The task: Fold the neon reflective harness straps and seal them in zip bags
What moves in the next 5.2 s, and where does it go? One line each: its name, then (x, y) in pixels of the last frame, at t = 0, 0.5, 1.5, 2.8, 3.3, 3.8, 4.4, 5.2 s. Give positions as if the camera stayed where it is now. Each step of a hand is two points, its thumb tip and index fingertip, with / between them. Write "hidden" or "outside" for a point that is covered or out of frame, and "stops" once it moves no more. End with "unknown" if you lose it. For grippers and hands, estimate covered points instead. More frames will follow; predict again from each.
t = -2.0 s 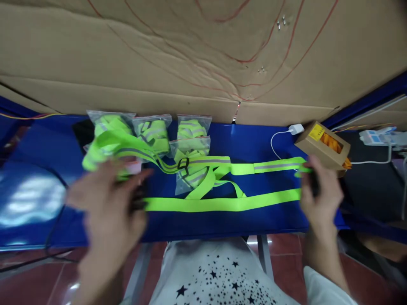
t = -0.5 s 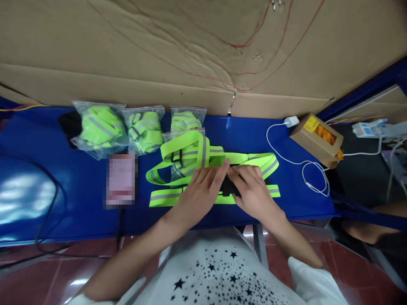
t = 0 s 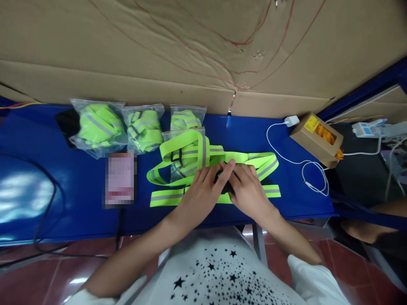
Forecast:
neon reflective harness with black buckle: (211, 168) (224, 162) (218, 146) (224, 139) (215, 145) (244, 118) (281, 96) (275, 111)
left hand: (214, 181)/(236, 161) (225, 157)/(246, 94) (224, 137)/(226, 117) (243, 144)/(249, 137) (223, 134)/(229, 113) (241, 154)/(240, 139) (228, 130)/(229, 116) (229, 134)/(232, 131)
right hand: (232, 183)/(219, 164) (243, 179)/(232, 129) (240, 139)/(228, 99) (243, 124)/(249, 92) (243, 143)/(230, 104) (251, 115)/(263, 92) (319, 83)/(330, 79) (303, 95)/(320, 78)

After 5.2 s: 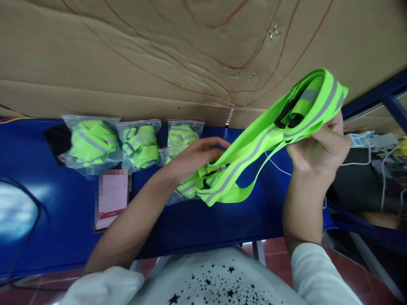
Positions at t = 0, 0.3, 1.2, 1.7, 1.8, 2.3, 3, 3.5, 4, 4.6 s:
neon reflective harness with black buckle: (273, 136) (274, 128) (266, 127) (271, 124) (272, 124) (268, 124) (277, 125) (259, 138) (241, 153) (233, 158)
left hand: (228, 156)/(231, 151) (230, 169)/(238, 159) (224, 149)/(214, 124) (232, 156)/(220, 124) (232, 154)/(220, 129) (214, 140)/(210, 119) (222, 148)/(222, 144) (231, 156)/(230, 119) (234, 162)/(233, 118) (227, 151)/(228, 128)
right hand: (301, 124)/(315, 108) (293, 121)/(312, 98) (296, 112)/(309, 104) (301, 111)/(316, 110) (303, 110)/(318, 110) (297, 114)/(312, 107) (309, 111)/(322, 107) (289, 128)/(288, 116) (263, 138)/(261, 118) (246, 167)/(247, 126)

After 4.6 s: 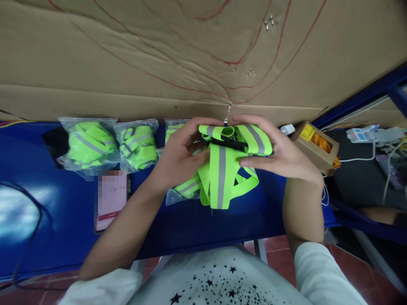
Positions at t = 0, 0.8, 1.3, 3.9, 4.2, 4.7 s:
neon reflective harness with black buckle: (229, 157) (231, 154) (227, 171) (196, 209) (207, 205) (209, 200)
left hand: (223, 150)/(224, 126) (199, 137)/(209, 108) (226, 164)/(231, 146) (126, 233)/(112, 211) (186, 224)/(209, 202) (194, 213)/(215, 194)
right hand: (243, 166)/(243, 123) (235, 153)/(247, 114) (220, 168)/(231, 127) (273, 195)/(268, 176) (235, 215)/(216, 195) (237, 214)/(222, 192)

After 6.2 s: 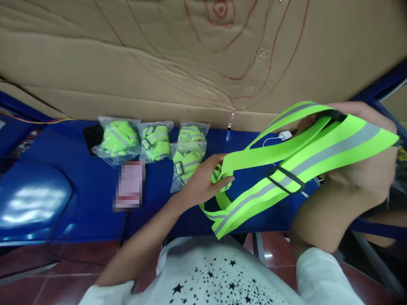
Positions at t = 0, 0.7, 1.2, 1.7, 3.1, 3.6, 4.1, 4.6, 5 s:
neon reflective harness with black buckle: (293, 161) (278, 142) (276, 141) (261, 146) (232, 140) (224, 128) (230, 132) (220, 125) (230, 132)
left hand: (233, 181)/(233, 158) (205, 154)/(212, 147) (229, 170)/(224, 147) (230, 169)/(230, 123) (243, 134)/(242, 135) (227, 124)/(227, 128) (236, 124)/(234, 101) (233, 127)/(228, 105) (245, 146)/(245, 130)
right hand: (318, 127)/(313, 113) (326, 103)/(306, 99) (299, 107)/(303, 87) (291, 119)/(286, 89) (243, 126)/(252, 90) (243, 132)/(234, 128) (238, 121)/(238, 117) (231, 131)/(229, 104) (239, 124)/(238, 105)

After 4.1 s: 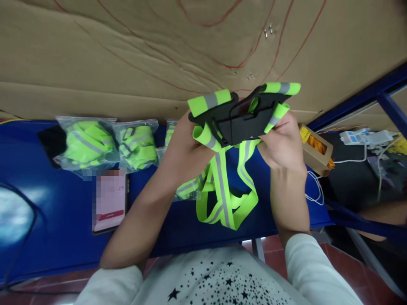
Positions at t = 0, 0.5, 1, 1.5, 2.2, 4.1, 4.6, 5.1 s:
neon reflective harness with black buckle: (232, 144) (219, 134) (232, 144) (214, 147) (248, 133) (224, 139) (230, 129) (241, 128)
left hand: (243, 138)/(237, 103) (234, 136)/(228, 105) (250, 160)/(248, 136) (231, 120)/(236, 116) (249, 164)/(248, 150) (231, 120)/(225, 102) (244, 146)/(230, 95) (241, 158)/(227, 83)
right hand: (243, 131)/(242, 123) (235, 146)/(230, 107) (245, 137)/(247, 115) (231, 167)/(220, 132) (257, 142)/(270, 98) (241, 151)/(222, 137) (233, 156)/(230, 96) (238, 142)/(241, 104)

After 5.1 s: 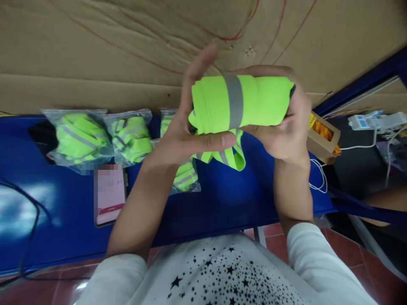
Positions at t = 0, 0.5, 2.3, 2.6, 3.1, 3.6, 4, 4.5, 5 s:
neon reflective harness with black buckle: (238, 108) (240, 99) (224, 105) (231, 112) (226, 117) (227, 192) (243, 195) (240, 194) (239, 204)
empty clear zip bag: hidden hidden hidden hidden hidden hidden hidden (5, 146) (169, 223)
left hand: (238, 145)/(219, 51) (243, 141)/(240, 116) (235, 130)/(244, 66) (214, 127)/(251, 92) (243, 124)/(227, 90) (238, 204)/(234, 172) (80, 172)/(77, 169) outside (209, 234)/(216, 231)
right hand: (235, 126)/(237, 77) (242, 112)/(238, 68) (224, 118)/(213, 116) (242, 78)/(216, 86) (253, 101)/(235, 116) (235, 182)/(234, 189) (249, 180)/(250, 190) (248, 181)/(249, 190) (247, 190)/(251, 201)

